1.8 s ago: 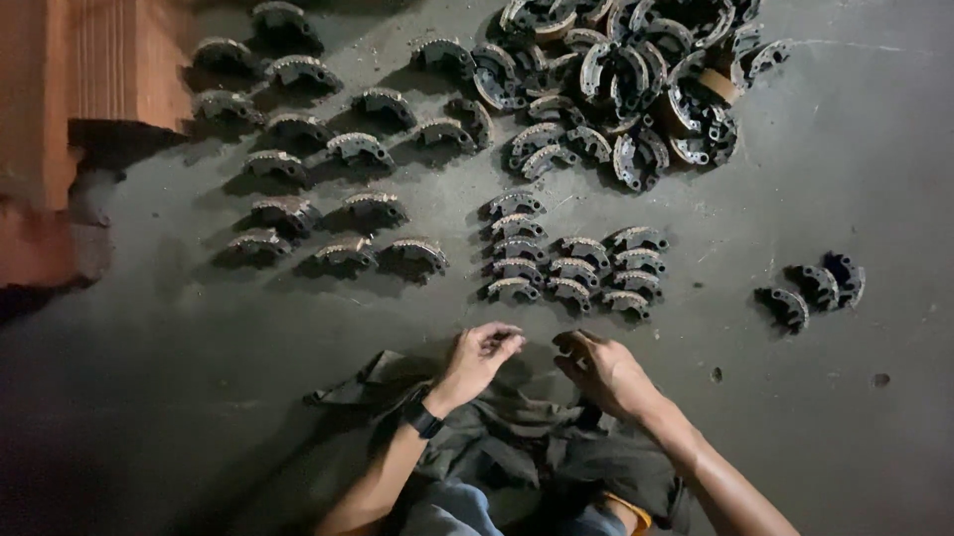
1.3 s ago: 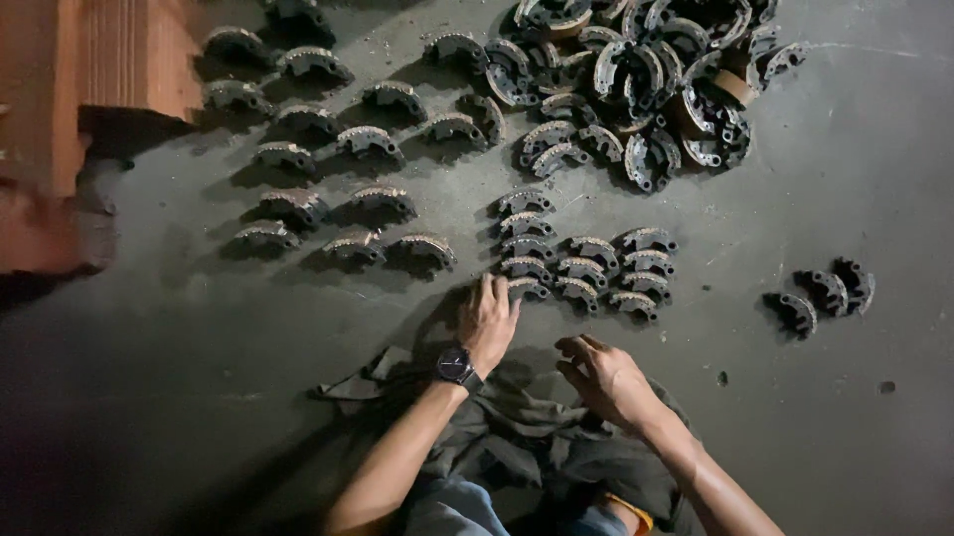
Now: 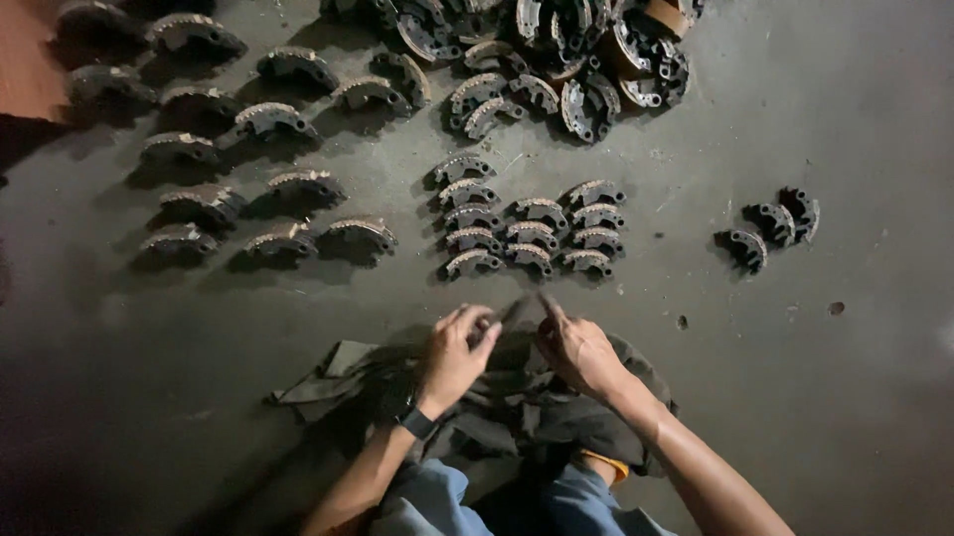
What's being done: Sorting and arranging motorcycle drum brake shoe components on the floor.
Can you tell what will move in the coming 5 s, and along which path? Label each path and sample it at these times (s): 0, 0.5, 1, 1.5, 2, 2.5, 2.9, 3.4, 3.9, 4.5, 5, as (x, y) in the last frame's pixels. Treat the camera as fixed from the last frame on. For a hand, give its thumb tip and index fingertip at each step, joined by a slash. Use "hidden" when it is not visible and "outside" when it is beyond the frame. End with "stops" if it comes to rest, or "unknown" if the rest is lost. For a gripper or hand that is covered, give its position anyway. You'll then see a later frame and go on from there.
curved metal brake shoe: (499, 320) (399, 333) (248, 330) (214, 310) (209, 264) (152, 335) (126, 381) (203, 300) (238, 252) (295, 305) (450, 366)
dark curved brake shoe: (552, 320) (535, 341) (610, 335) (571, 346) (526, 360) (487, 366) (497, 367) (453, 372) (429, 371) (440, 377) (468, 356)
worn curved brake shoe: (279, 243) (279, 243) (279, 243) (279, 243) (279, 243) (279, 243) (279, 243) (279, 243) (280, 246) (321, 301) (479, 349)
left hand: (494, 324)/(484, 310) (436, 327)/(430, 319) (302, 314)/(308, 311) (287, 304)/(272, 289) (264, 275)/(236, 247) (231, 328)/(203, 298) (207, 354)/(170, 336) (231, 311)/(202, 289) (275, 257)/(245, 223) (302, 310)/(307, 276) (474, 363)/(485, 329)
right hand: (551, 337)/(544, 308) (549, 347)/(535, 317) (658, 329)/(645, 306) (639, 344)/(620, 313) (588, 363)/(578, 326) (547, 372)/(511, 323) (556, 365)/(523, 320) (507, 386)/(482, 329) (495, 381)/(470, 326) (497, 390)/(475, 338) (500, 371)/(494, 285)

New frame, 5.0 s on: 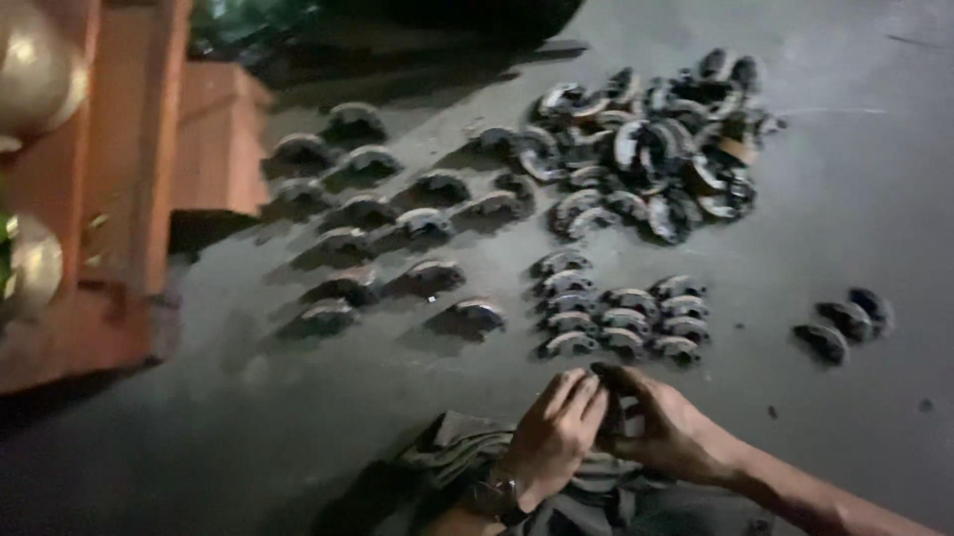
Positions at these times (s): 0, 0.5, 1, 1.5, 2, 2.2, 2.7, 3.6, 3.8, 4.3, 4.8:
curved metal brake shoe: (604, 405) (674, 426) (838, 427) (863, 417) (867, 418) (867, 418) (867, 418) (867, 418) (867, 418) (867, 418) hidden
dark curved brake shoe: (616, 399) (682, 424) (838, 427) (863, 417) (867, 418) (867, 418) (867, 418) (867, 418) (867, 418) (867, 418) hidden
worn curved brake shoe: (604, 405) (676, 426) (838, 427) (862, 417) (867, 418) (867, 418) (867, 418) (867, 418) (867, 418) (867, 418) hidden
worn curved brake shoe: (477, 314) (477, 314) (477, 314) (477, 314) (464, 321) (469, 305) (429, 317) (415, 312) stops
tan-lined brake shoe: (493, 207) (493, 207) (493, 207) (493, 207) (493, 207) (493, 207) (493, 207) (506, 204) (507, 195) (530, 225) (451, 132)
left hand: (594, 420)/(603, 391) (640, 442)/(665, 408) (670, 420)/(677, 385) (591, 400)/(582, 371) (484, 358)/(481, 330) (476, 322)/(482, 298) (437, 323)/(438, 313) (504, 224)/(517, 195) (523, 210)/(522, 198) (515, 223)/(518, 214) (447, 116)/(450, 112)
right hand: (613, 432)/(606, 355) (661, 450)/(641, 399) (806, 428)/(813, 406) (861, 431)/(876, 398) (877, 400)/(884, 360) (790, 402)/(777, 359) (635, 463)/(597, 413) (635, 450)/(608, 411) (633, 440)/(604, 404) (634, 449)/(608, 412) (641, 437)/(613, 404)

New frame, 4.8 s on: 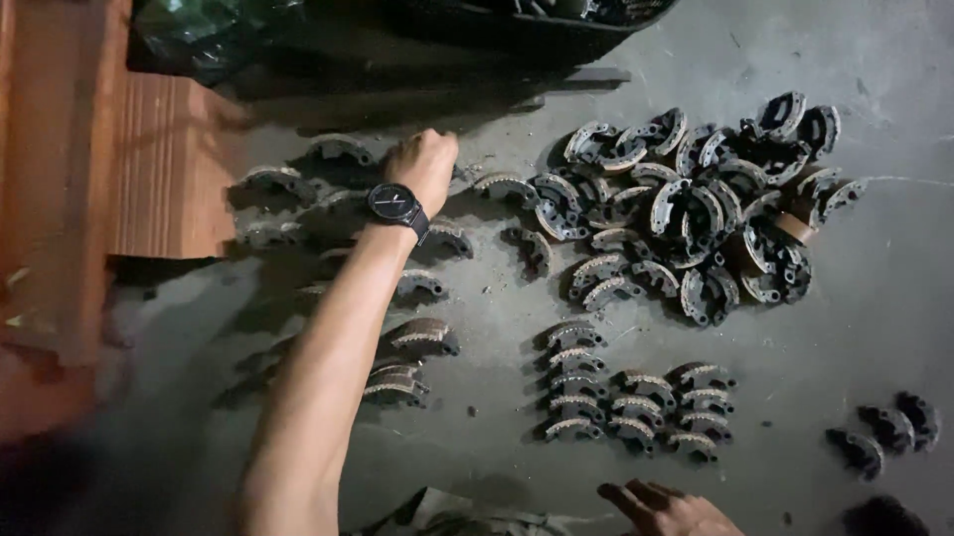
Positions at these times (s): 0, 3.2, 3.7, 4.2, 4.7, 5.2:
tan-lined brake shoe: (443, 161) (420, 130) (444, 156) (451, 164) (441, 163) (441, 163)
left hand: (437, 150)/(441, 144) (415, 137)/(404, 108) (431, 163)/(439, 131) (438, 150)/(445, 141) (416, 172)/(434, 148) (574, 411)/(581, 383)

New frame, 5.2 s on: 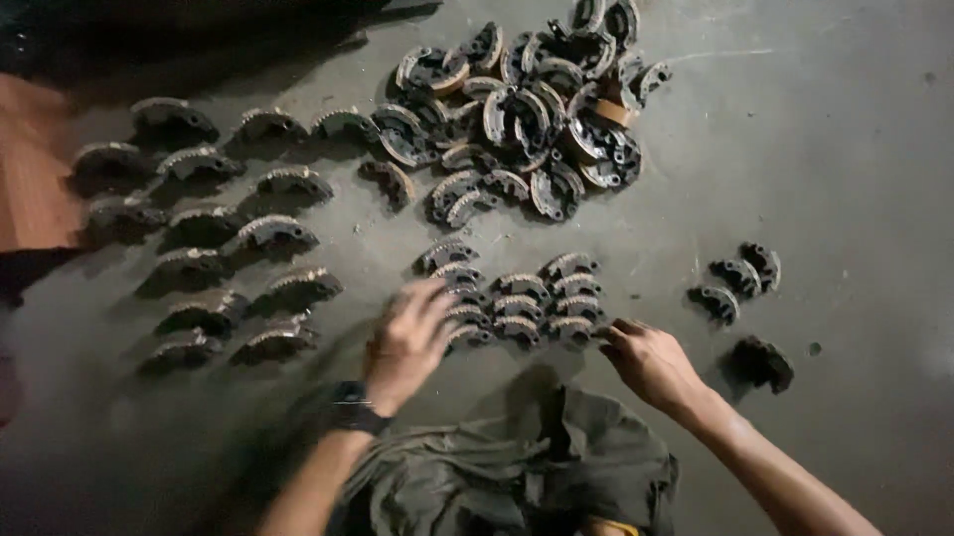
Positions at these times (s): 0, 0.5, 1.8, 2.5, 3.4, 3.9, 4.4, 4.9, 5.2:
gray metal brake shoe: (715, 302) (715, 302) (715, 302) (720, 296) (555, 328) (538, 343) (516, 330) stops
gray metal brake shoe: (739, 277) (739, 277) (739, 277) (739, 277) (755, 278) (681, 300) (541, 330) (542, 330) (542, 339)
gray metal brake shoe: (763, 265) (763, 265) (763, 265) (763, 265) (763, 265) (763, 265) (745, 265) (579, 363) (553, 346)
left hand: (444, 317)/(442, 289) (458, 338)/(423, 279) (530, 351)/(533, 330) (520, 346)/(528, 322) (560, 356)/(563, 334) (563, 346)/(568, 331) (536, 336)/(547, 327) (531, 337)/(538, 330) (527, 339)/(541, 331)
right hand: (603, 356)/(599, 342) (515, 322)/(506, 279) (583, 296)/(580, 261) (713, 317)/(732, 292) (733, 289)/(752, 272) (664, 303)/(674, 296) (732, 272)/(762, 261) (601, 363)/(612, 334) (755, 365)/(777, 339)

